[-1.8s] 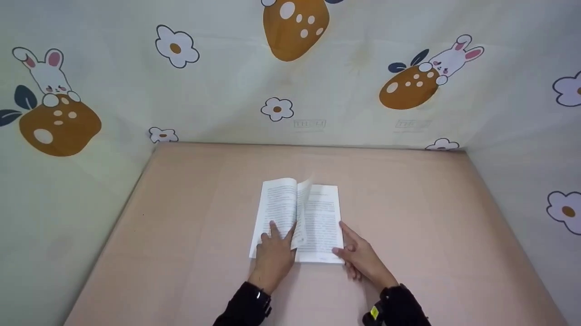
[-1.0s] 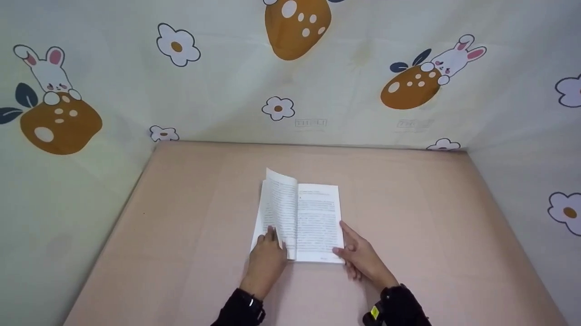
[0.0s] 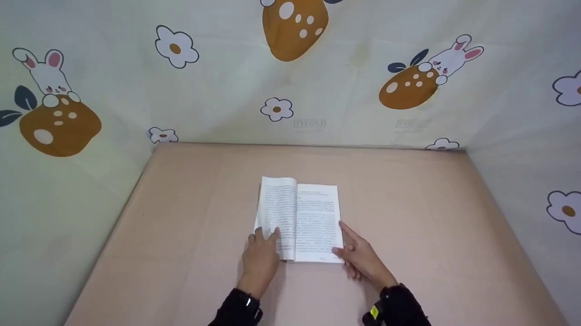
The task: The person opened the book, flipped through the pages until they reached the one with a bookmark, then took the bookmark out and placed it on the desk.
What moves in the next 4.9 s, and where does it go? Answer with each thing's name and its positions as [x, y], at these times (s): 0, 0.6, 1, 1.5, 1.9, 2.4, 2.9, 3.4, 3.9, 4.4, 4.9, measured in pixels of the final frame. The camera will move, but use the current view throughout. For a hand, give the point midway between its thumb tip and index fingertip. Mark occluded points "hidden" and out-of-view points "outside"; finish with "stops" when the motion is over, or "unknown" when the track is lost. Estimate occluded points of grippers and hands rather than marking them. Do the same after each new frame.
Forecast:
left hand: [271, 244] [279, 243] [292, 242] [301, 243] [303, 242] [303, 242] [304, 244] [305, 248] [305, 246] [300, 242] [285, 241]

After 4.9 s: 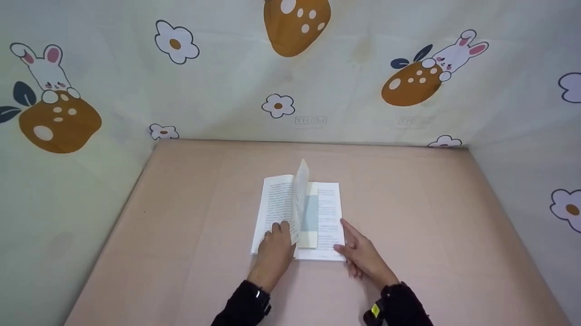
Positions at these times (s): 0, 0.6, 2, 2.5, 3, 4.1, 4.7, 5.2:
blue and cream bookmark: [310, 216] [310, 216] [310, 216] [310, 216] [310, 216] [315, 221] [344, 228] [374, 231]
right hand: [333, 236] [334, 235] [332, 236] [327, 245] [319, 241] [317, 258] [354, 263] [384, 268]

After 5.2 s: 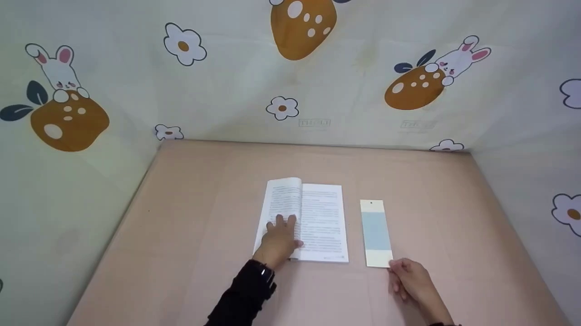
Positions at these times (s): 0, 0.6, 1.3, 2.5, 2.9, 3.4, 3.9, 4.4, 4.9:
paperback book: [300, 220] [301, 220] [301, 220] [300, 221] [301, 220] [303, 218] [316, 219] stops
left hand: [295, 233] [295, 231] [295, 233] [295, 233] [295, 233] [287, 226] [296, 214] [314, 247] [308, 247]
right hand: [386, 270] [389, 271] [390, 271] [320, 246] [318, 249] [319, 249] [319, 249] [319, 243] [331, 233]

